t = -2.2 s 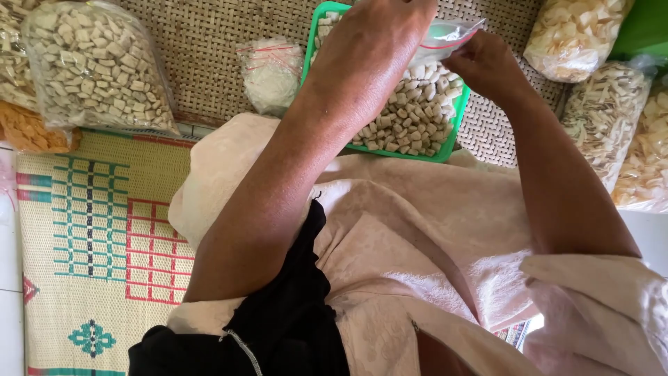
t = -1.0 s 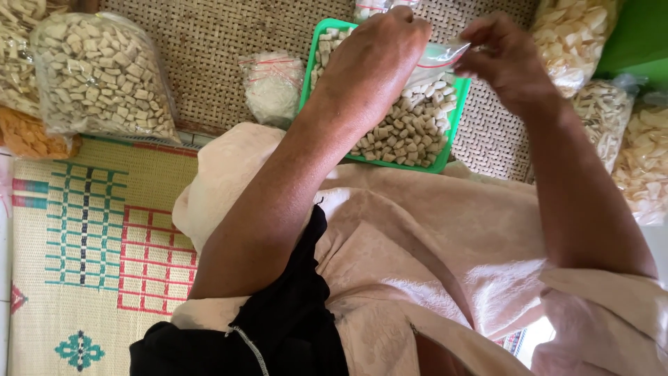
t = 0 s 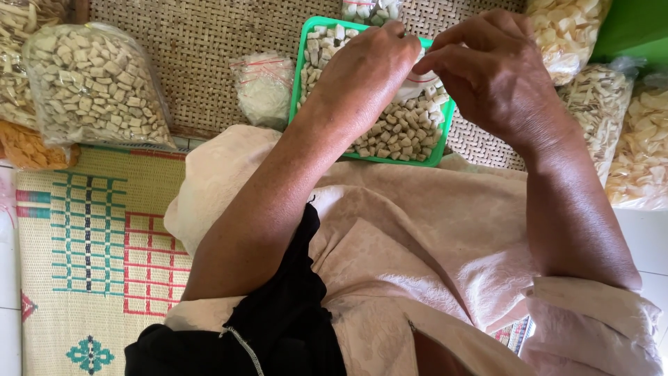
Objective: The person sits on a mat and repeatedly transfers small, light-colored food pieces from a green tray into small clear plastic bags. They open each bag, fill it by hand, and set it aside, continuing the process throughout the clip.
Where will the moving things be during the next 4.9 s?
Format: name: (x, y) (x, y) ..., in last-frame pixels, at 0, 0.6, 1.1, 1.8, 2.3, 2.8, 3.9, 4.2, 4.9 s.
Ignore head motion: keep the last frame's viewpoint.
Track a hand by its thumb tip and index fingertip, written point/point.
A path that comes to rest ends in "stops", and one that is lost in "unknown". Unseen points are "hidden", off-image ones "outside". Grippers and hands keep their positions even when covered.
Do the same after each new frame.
small clear zip bag with red seal: (415, 84) (414, 91) (411, 94) (422, 55) (417, 51) (416, 53) (418, 69) (416, 75) (410, 83)
small whitish food piece: hidden hidden hidden hidden hidden hidden (447, 36) (437, 54) (427, 70)
left hand: (392, 78)/(404, 62) (389, 77)/(405, 69) (405, 90)/(409, 71) (360, 48)/(392, 44) (360, 55)/(391, 40) (364, 60)/(392, 43) (381, 62)/(399, 53) (383, 59)/(401, 58) (389, 65)/(408, 55)
right hand: (428, 61)/(421, 69) (435, 94)/(409, 81) (428, 103)/(411, 93) (462, 38)/(459, 29) (433, 97)/(435, 90) (422, 107)/(431, 92) (457, 39)/(453, 17) (454, 49)/(445, 35) (426, 65)/(431, 59)

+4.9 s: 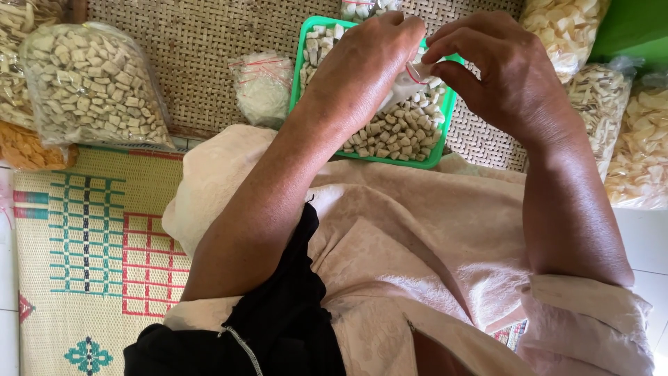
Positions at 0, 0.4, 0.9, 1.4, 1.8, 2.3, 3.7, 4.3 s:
small clear zip bag with red seal: (407, 84) (411, 85) (419, 86) (427, 67) (440, 49) (436, 58) (439, 68) (443, 64)
left hand: (386, 65)/(405, 55) (387, 70)/(408, 57) (397, 72)/(414, 63) (410, 61)/(421, 47) (414, 73)/(434, 35) (428, 96)/(430, 69) (449, 90)/(455, 69) (438, 87)/(452, 66)
right hand: (422, 65)/(428, 59) (425, 77)/(429, 65) (421, 97)/(428, 63) (416, 76)/(425, 32) (449, 50)/(451, 24) (447, 61)/(468, 44) (465, 50)/(474, 43) (467, 65)/(473, 31)

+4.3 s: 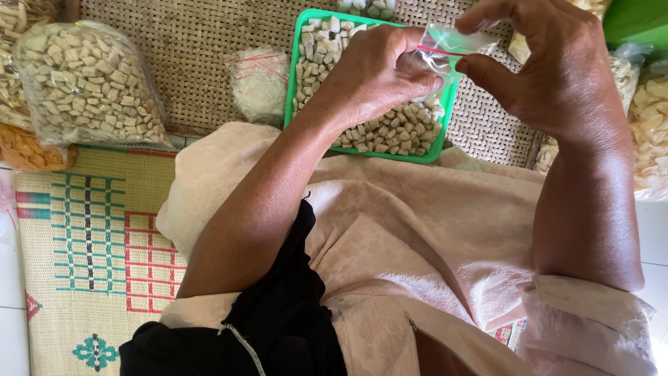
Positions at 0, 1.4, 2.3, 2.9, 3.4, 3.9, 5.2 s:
small clear zip bag with red seal: (440, 59) (437, 46) (420, 50) (405, 38) (397, 34) hidden (397, 51)
left hand: (435, 83)/(450, 60) (444, 63)/(425, 39) (364, 29)/(394, 22) (360, 24)/(378, 16) (337, 34)/(372, 17) unknown
right hand: (465, 59)/(471, 24) (445, 65)/(461, 53) (435, 38)/(425, 18) (406, 85)/(402, 82) (421, 82)/(405, 76) (399, 66)/(401, 57) outside

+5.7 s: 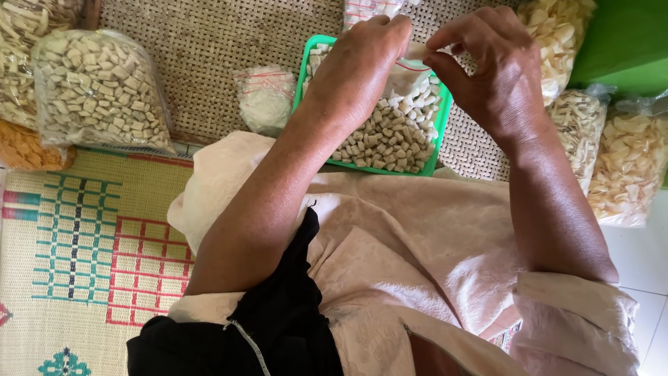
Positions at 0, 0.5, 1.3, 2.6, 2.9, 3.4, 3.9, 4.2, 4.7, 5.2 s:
small clear zip bag with red seal: (407, 77) (406, 86) (420, 71) (407, 57) (402, 46) (411, 54) (419, 76) (423, 74) (413, 83) (412, 89)
small whitish food piece: (416, 50) (409, 68) hidden hidden hidden hidden hidden hidden hidden hidden
small whitish food piece: hidden hidden hidden hidden hidden hidden (446, 49) (444, 42) (427, 68) (426, 70)
left hand: (374, 61)/(392, 56) (377, 66)/(398, 61) (386, 68)/(401, 60) (373, 45)/(387, 41) (366, 39)/(381, 33) (371, 48)/(392, 40) (383, 66)/(402, 63) (410, 77)/(418, 56) (408, 73)/(418, 63) (421, 71)/(417, 66)
right hand: (426, 50)/(436, 49) (407, 64)/(426, 64) (418, 87)/(422, 52) (420, 84)/(418, 75) (408, 101)/(407, 92) (419, 81)/(426, 76) (451, 44)/(461, 36) (450, 37)/(462, 31) (439, 72)/(423, 57) (430, 57)/(433, 57)

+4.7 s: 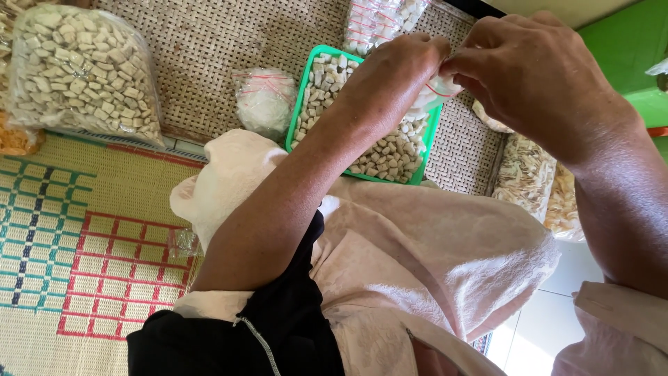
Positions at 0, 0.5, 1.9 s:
small clear zip bag with red seal: (430, 94) (431, 99) (424, 119)
left hand: (424, 85)/(437, 76) (439, 83)/(438, 78) (420, 104)/(419, 107)
right hand: (455, 85)/(441, 71) (451, 71)/(454, 71) (437, 114)/(437, 103)

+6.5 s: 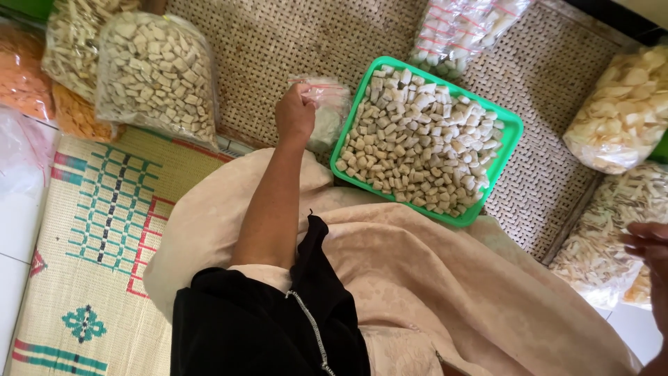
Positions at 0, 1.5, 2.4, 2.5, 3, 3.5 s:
small clear zip bag with red seal: (322, 104) (490, 195) (470, 166) (470, 166) (511, 162) (493, 174)
left hand: (314, 103)/(310, 88) (498, 177)/(499, 171) (482, 185)/(473, 154) (482, 189)/(469, 160) (472, 176)/(467, 178) (474, 170)/(501, 154)
right hand: outside/(645, 230) (522, 187)/(551, 147) (509, 194)/(512, 179) (507, 193)/(506, 187) (540, 172)/(555, 172) (510, 169)/(509, 173)

